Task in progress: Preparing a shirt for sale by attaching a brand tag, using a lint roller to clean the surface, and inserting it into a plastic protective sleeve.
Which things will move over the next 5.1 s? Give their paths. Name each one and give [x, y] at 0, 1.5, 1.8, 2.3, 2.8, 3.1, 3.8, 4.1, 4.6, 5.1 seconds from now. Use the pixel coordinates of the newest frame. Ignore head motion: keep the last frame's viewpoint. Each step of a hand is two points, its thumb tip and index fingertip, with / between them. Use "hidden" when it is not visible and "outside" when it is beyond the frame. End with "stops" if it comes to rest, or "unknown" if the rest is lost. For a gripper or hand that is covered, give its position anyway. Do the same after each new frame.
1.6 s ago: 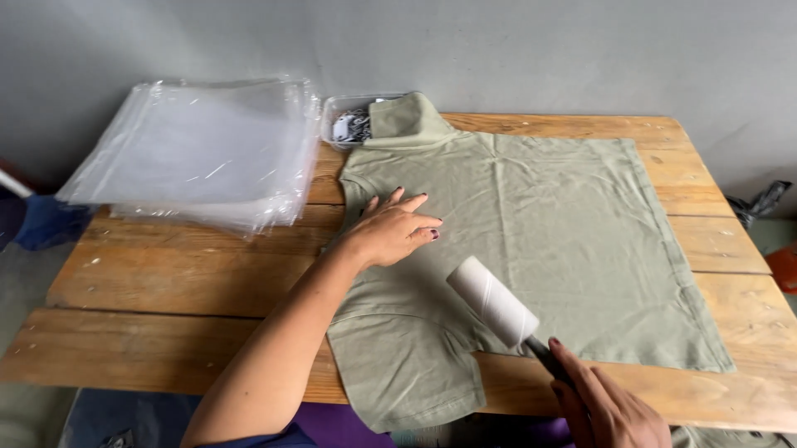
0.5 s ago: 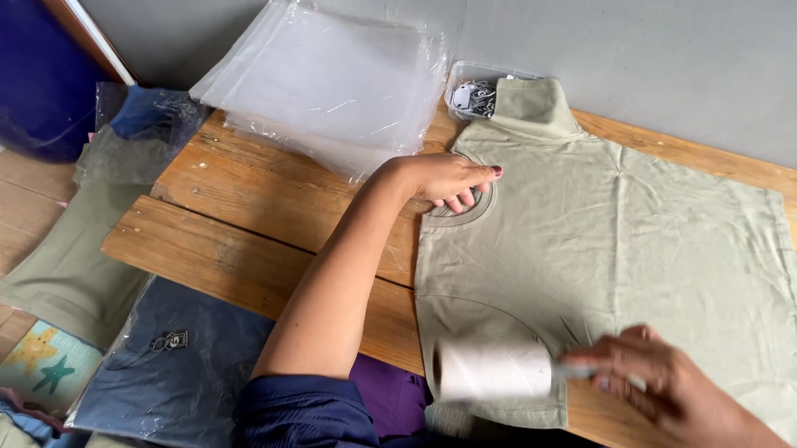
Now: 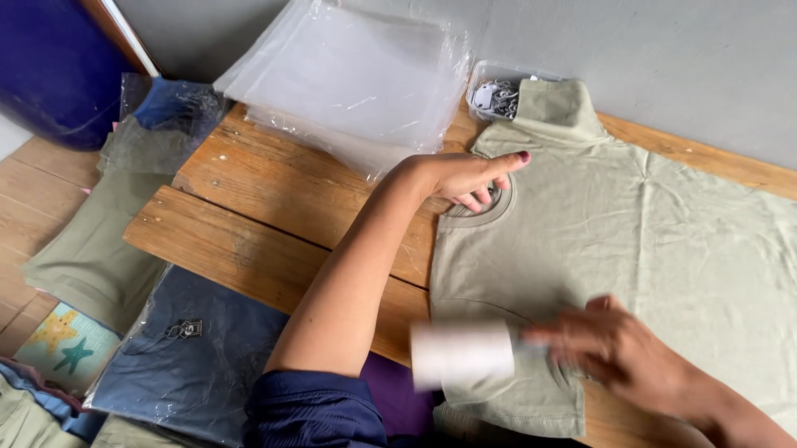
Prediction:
sage green T-shirt: [629, 268] [629, 268] [629, 268] [629, 268] [629, 268] [629, 268] [629, 268] [629, 268] [595, 284] [605, 334]
lint roller with dark handle: [479, 351] [588, 373] [655, 301] [499, 268] [527, 207] [525, 171] [527, 141] [574, 203] [626, 220] [638, 275]
left hand: [527, 156]/[509, 188] [558, 235]/[526, 244] [530, 404]/[574, 334] [528, 341]/[570, 345] [520, 352]/[560, 308] [533, 337]/[556, 311] [515, 326]/[544, 297] [509, 271]/[498, 191] [508, 299]/[497, 216] [495, 357]/[504, 284]
right hand: [560, 355]/[524, 336] [671, 428]/[642, 385] [734, 339]/[701, 315] [560, 261]/[532, 247] [580, 214]/[558, 196] [576, 183]/[557, 164] [580, 169]/[567, 147] [633, 230]/[618, 207] [681, 269]/[669, 244] [691, 331]/[681, 302]

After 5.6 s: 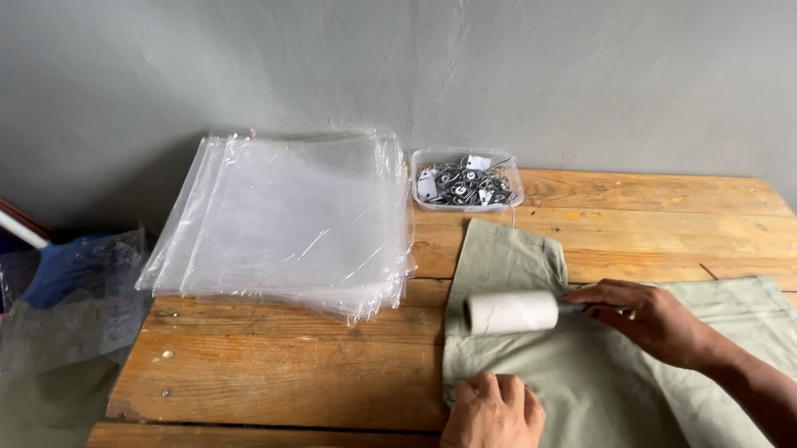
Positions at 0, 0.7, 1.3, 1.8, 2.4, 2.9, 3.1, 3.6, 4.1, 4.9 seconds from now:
sage green T-shirt: [616, 380] [616, 380] [616, 380] [616, 380] [609, 362] [591, 372] [609, 383] [696, 318] [774, 212] [684, 353]
lint roller with dark handle: [527, 311] [639, 352] [707, 334] [703, 243] [617, 217] [732, 266] [718, 283] outside outside outside
left hand: [517, 409]/[524, 388] [532, 378]/[493, 300] [484, 330]/[453, 280] [481, 319]/[453, 284] [472, 297]/[449, 291] [480, 270]/[475, 270] [499, 269]/[496, 254] outside outside outside/[573, 394]
right hand: [593, 315]/[567, 300] [729, 407]/[700, 374] [788, 408]/[768, 370] [728, 277]/[747, 271] [649, 218]/[649, 206] [764, 292]/[767, 280] [761, 306]/[750, 270] outside outside outside

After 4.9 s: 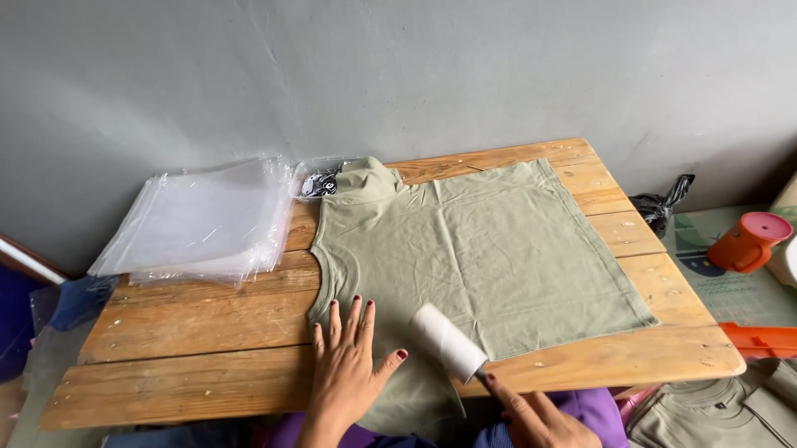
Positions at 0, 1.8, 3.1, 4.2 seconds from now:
lint roller with dark handle: [456, 350] [472, 318] [434, 255] [366, 236]
left hand: [402, 353]/[370, 303] [445, 350]/[391, 290] [457, 361]/[408, 294] [422, 320]/[419, 306]
right hand: [524, 394]/[500, 364] [528, 326]/[531, 340] [481, 246]/[459, 240] [405, 225]/[382, 224]

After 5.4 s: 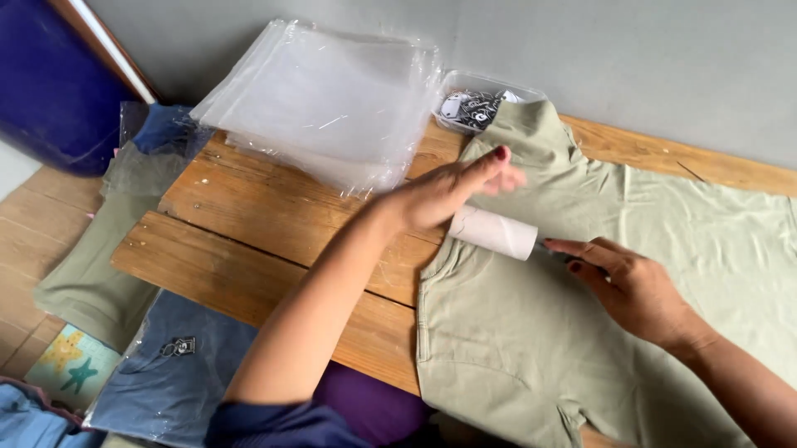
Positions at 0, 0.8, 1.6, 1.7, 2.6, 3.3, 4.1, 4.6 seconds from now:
lint roller with dark handle: [507, 236] [482, 377] [466, 302] [457, 403] [566, 387] [563, 362] [786, 209] outside
left hand: [498, 165]/[520, 189] [549, 249]/[529, 194] [518, 196]/[509, 205] [504, 198]/[490, 215] [491, 323]/[537, 233] [496, 307]/[506, 221] [482, 291]/[488, 214] [480, 287]/[484, 213]
right hand: [577, 273]/[550, 246] [566, 378]/[525, 362] [541, 338]/[511, 316] [541, 402]/[505, 382] outside [686, 442]/[689, 416] outside outside

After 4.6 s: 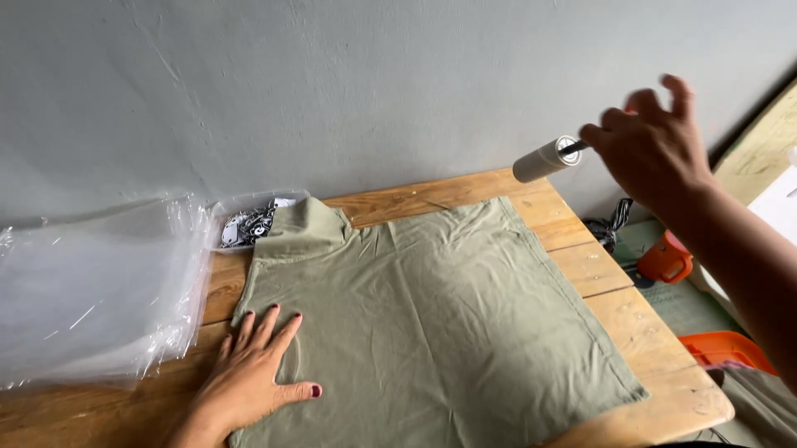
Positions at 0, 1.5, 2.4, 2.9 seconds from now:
sage green T-shirt: [423, 330] [425, 334] [433, 308] [422, 313]
lint roller with dark handle: [554, 157] [535, 165] stops
left hand: [320, 389]/[297, 317] outside [267, 354]/[282, 354] [281, 444]/[284, 414]
right hand: [604, 142]/[597, 139] [645, 387]/[633, 384] [568, 294]/[566, 293] [576, 304]/[570, 281]

